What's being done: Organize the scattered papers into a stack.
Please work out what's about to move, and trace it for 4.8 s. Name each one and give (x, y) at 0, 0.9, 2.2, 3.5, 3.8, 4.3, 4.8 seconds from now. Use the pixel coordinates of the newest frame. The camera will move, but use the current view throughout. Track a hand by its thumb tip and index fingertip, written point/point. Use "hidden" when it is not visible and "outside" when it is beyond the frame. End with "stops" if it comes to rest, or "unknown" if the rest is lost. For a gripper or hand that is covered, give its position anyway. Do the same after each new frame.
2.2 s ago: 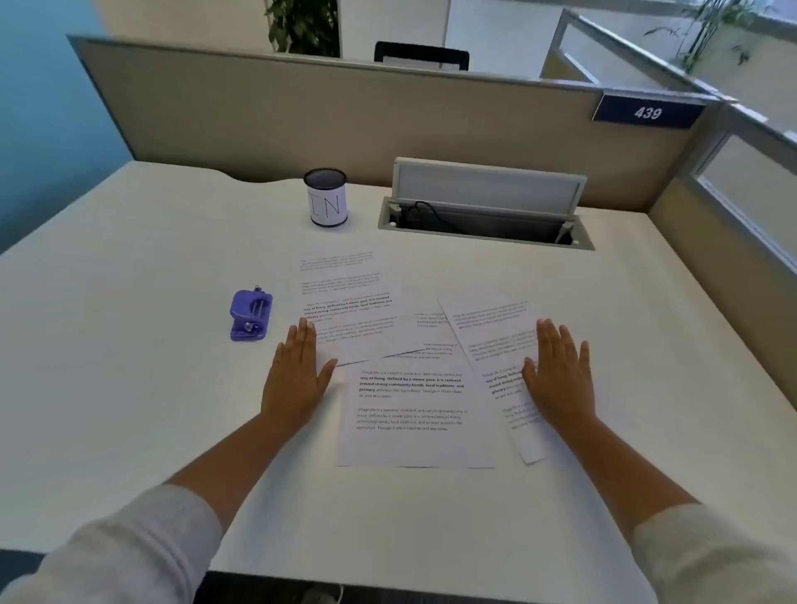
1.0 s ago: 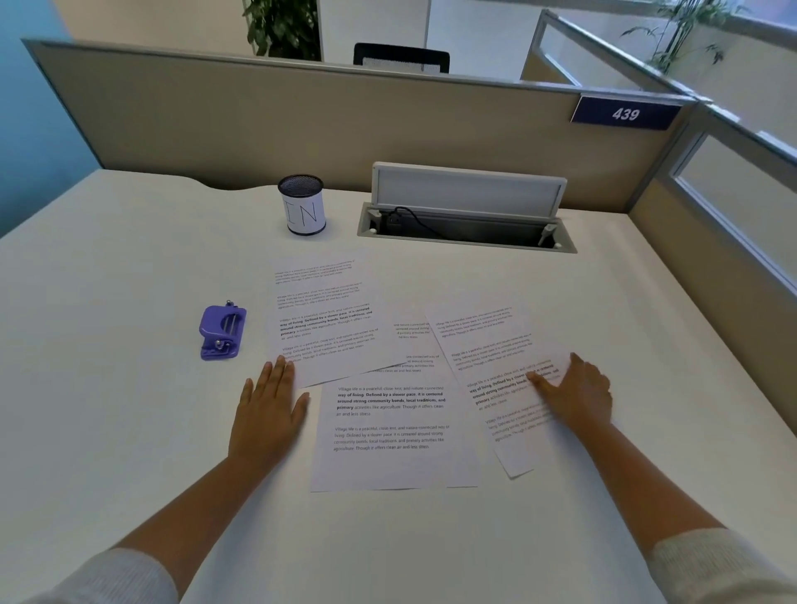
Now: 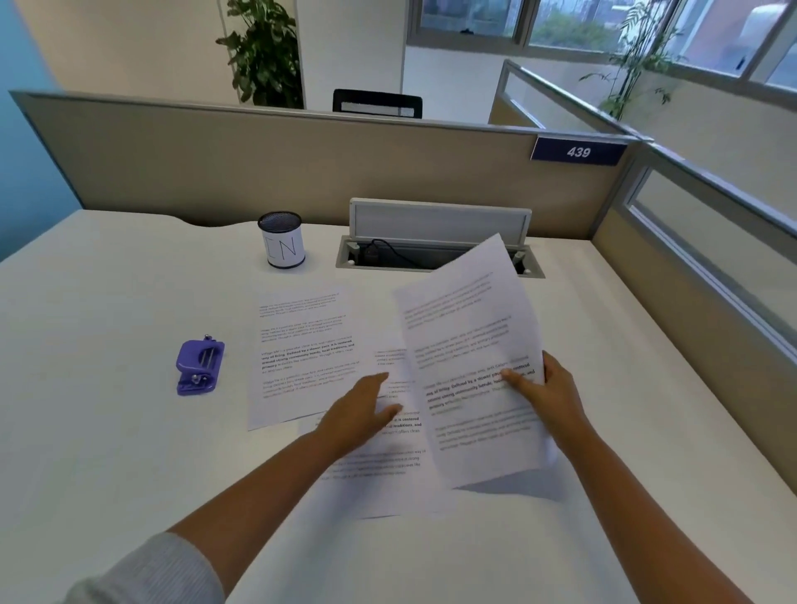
printed paper sheet: (473, 367) (402, 329) (332, 390) (304, 419) hidden hidden hidden
printed paper sheet: (396, 436) (396, 436) (392, 455) (391, 391) (362, 415) (376, 385) (372, 351)
left hand: (406, 403)/(387, 368) (337, 354)/(342, 346) (285, 410)/(293, 412) (294, 417)/(304, 414) (298, 411)/(307, 415) (312, 375)/(323, 368) (306, 342)/(315, 325)
right hand: (503, 369)/(510, 357) (430, 363)/(442, 340) (425, 416)/(449, 410) (455, 392)/(455, 388) (426, 406)/(426, 398) (417, 391)/(429, 375) (436, 356)/(434, 337)

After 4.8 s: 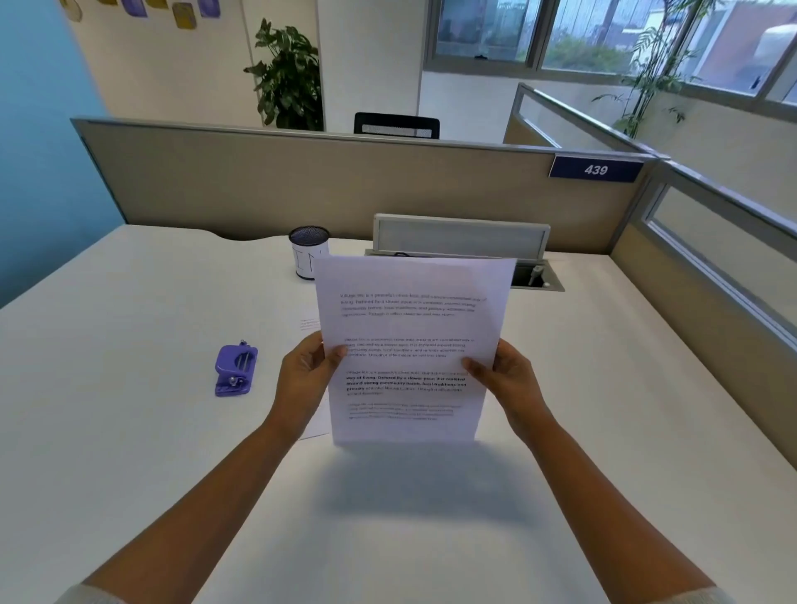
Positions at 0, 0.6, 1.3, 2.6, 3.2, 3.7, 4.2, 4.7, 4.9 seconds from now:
printed paper sheet: (408, 352) (399, 365) (344, 404) (339, 428) (343, 430) (315, 447) hidden hidden hidden
printed paper sheet: (310, 329) (310, 329) (310, 329) (415, 371) (448, 346) (352, 404) (325, 442) (352, 436) (352, 420)
left hand: (343, 345)/(352, 329) (338, 356)/(339, 351) (281, 398)/(280, 392) (273, 409)/(270, 410) (277, 410)/(276, 415) (287, 412)/(288, 416) (292, 418)/(289, 414) (303, 400)/(303, 393) (320, 376)/(324, 368)
right hand: (465, 360)/(463, 343) (457, 349)/(455, 341) (410, 364)/(395, 372) (452, 407)/(495, 394) (511, 369)/(517, 365) (422, 415)/(432, 400) (382, 447)/(400, 422) (432, 411)/(449, 401) (435, 396)/(451, 388)

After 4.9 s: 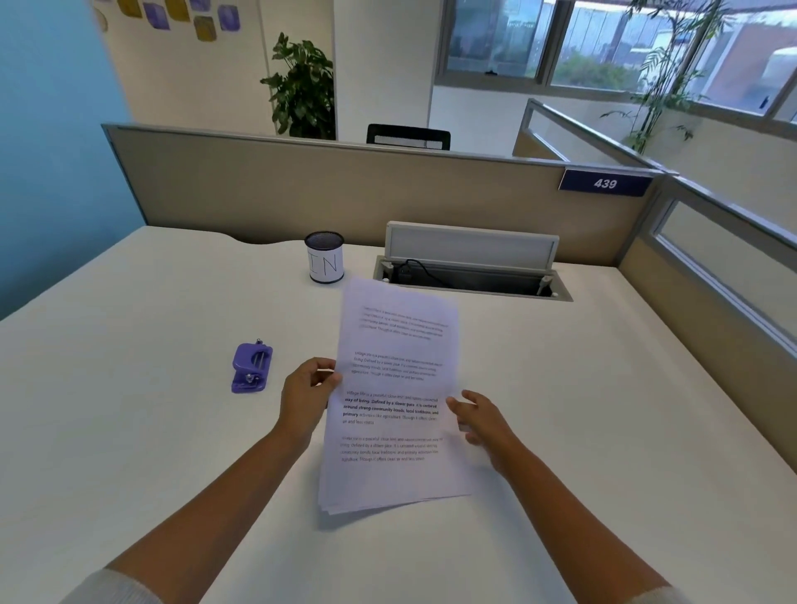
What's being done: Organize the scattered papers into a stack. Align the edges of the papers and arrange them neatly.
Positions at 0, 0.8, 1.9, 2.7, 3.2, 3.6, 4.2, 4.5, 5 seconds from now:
printed paper sheet: (396, 392) (410, 340) (410, 338) (405, 342) (392, 330) (401, 315) (435, 328) (427, 341) (418, 373)
left hand: (336, 374)/(340, 366) (343, 330)/(344, 325) (340, 345)/(350, 347) (333, 351)/(343, 354) (326, 350)/(333, 350) (349, 353)/(351, 344) (310, 335)/(311, 326) (331, 363)/(334, 355) (341, 374)/(342, 360)
right hand: (446, 397)/(461, 391) (460, 344)/(461, 328) (474, 354)/(483, 356) (472, 364)/(471, 361) (477, 363)/(470, 357) (438, 390)/(447, 363) (495, 380)/(498, 361) (497, 382)/(497, 363) (481, 395)/(483, 378)

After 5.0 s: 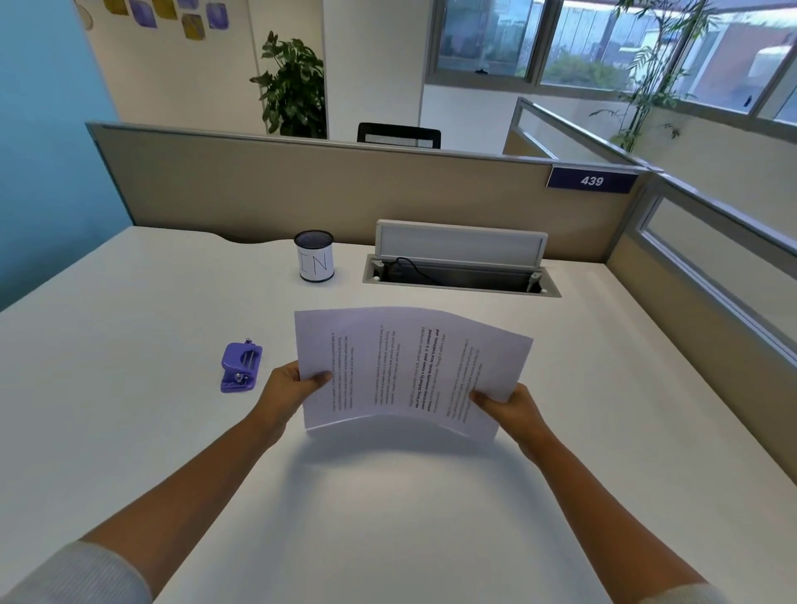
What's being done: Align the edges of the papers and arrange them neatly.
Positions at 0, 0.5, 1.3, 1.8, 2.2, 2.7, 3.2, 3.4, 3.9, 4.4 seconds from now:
printed paper sheet: (406, 370) (407, 358) (416, 316) (419, 304) (410, 347) (402, 345) (396, 342) (388, 328) (393, 315) (430, 352)
left hand: (329, 372)/(331, 358) (320, 358)/(329, 347) (339, 335)/(345, 320) (338, 342)/(337, 323) (350, 348)/(358, 343) (363, 333)/(359, 320) (345, 321)/(353, 311) (339, 316)/(342, 300) (342, 315)/(340, 294) (308, 342)/(318, 331)
right hand: (469, 391)/(470, 374) (488, 375)/(484, 366) (465, 360)/(470, 336) (464, 347)/(463, 327) (468, 355)/(459, 338) (459, 349)/(450, 333) (463, 382)/(461, 368) (478, 383)/(473, 367) (452, 369)/(466, 347) (499, 377)/(496, 359)

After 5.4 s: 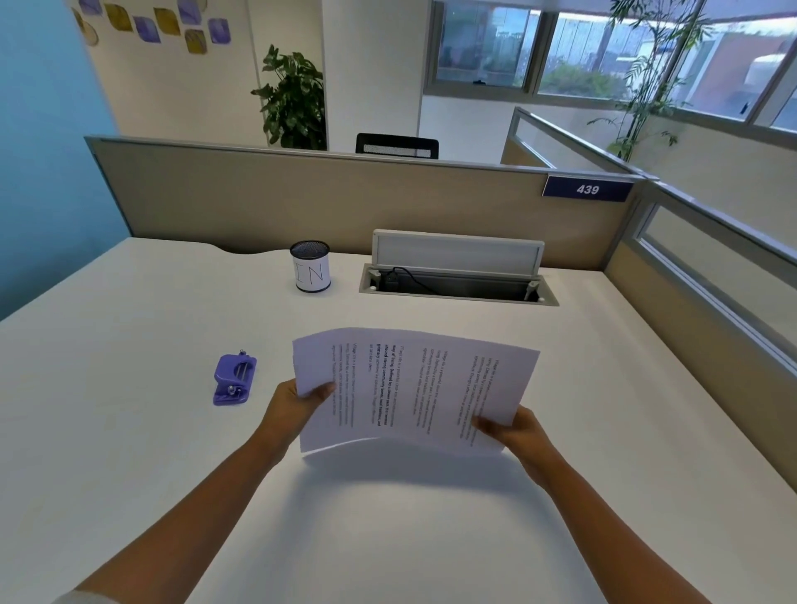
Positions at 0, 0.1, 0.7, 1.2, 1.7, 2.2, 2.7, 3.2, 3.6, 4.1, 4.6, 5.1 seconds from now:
printed paper sheet: (408, 390) (408, 390) (405, 344) (424, 332) (417, 355) (416, 355) (416, 369) (415, 391) stops
left hand: (333, 380)/(336, 375) (336, 376)/(335, 374) (337, 371)/(336, 352) (333, 367)/(341, 363) (358, 380)/(364, 373) (357, 367)/(347, 369) (356, 373)/(356, 369) (359, 388)/(368, 395) (365, 397)/(366, 396) (362, 393)/(360, 392) (357, 391)/(355, 389) (355, 390)/(358, 390)
right hand: (471, 419)/(472, 399) (481, 417)/(475, 396) (440, 388)/(449, 363) (456, 369)/(459, 348) (454, 379)/(452, 365) (452, 372)/(453, 358) (447, 380)/(450, 365) (449, 392)/(452, 382) (459, 394)/(460, 385) (458, 395)/(461, 381) (464, 388)/(472, 379) (464, 389)/(471, 380)

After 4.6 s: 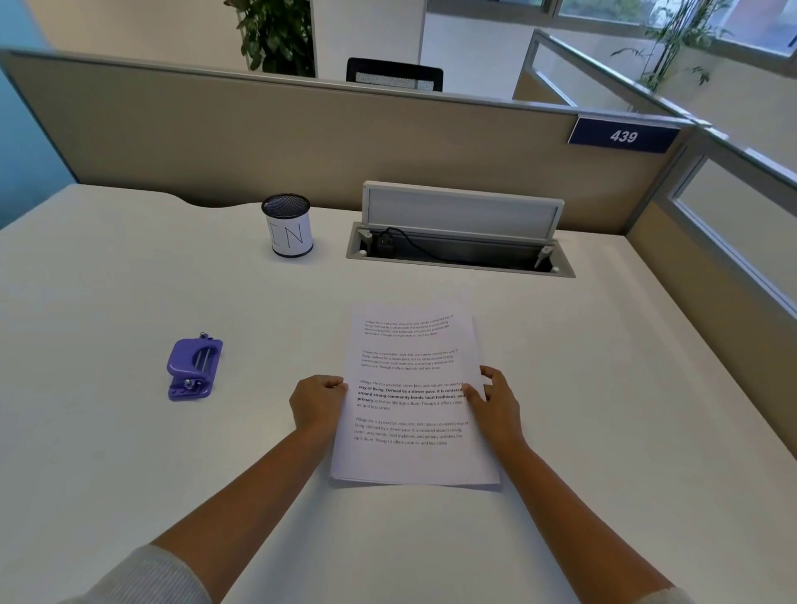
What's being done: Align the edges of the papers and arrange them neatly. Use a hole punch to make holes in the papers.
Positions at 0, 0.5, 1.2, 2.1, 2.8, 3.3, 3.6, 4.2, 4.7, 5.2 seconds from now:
purple hole punch: (194, 366) (194, 366) (194, 366) (221, 368) (332, 371) (329, 374) (332, 374) (335, 378) (346, 377) (343, 376)
left hand: (340, 384)/(339, 380) (338, 383)/(343, 381) (317, 345)/(299, 348) (217, 339)/(201, 360) (329, 340)/(321, 361) (321, 343)/(316, 365) (325, 344)/(319, 365) (335, 347)/(317, 369) (341, 349)/(327, 370) (337, 350)/(320, 365)

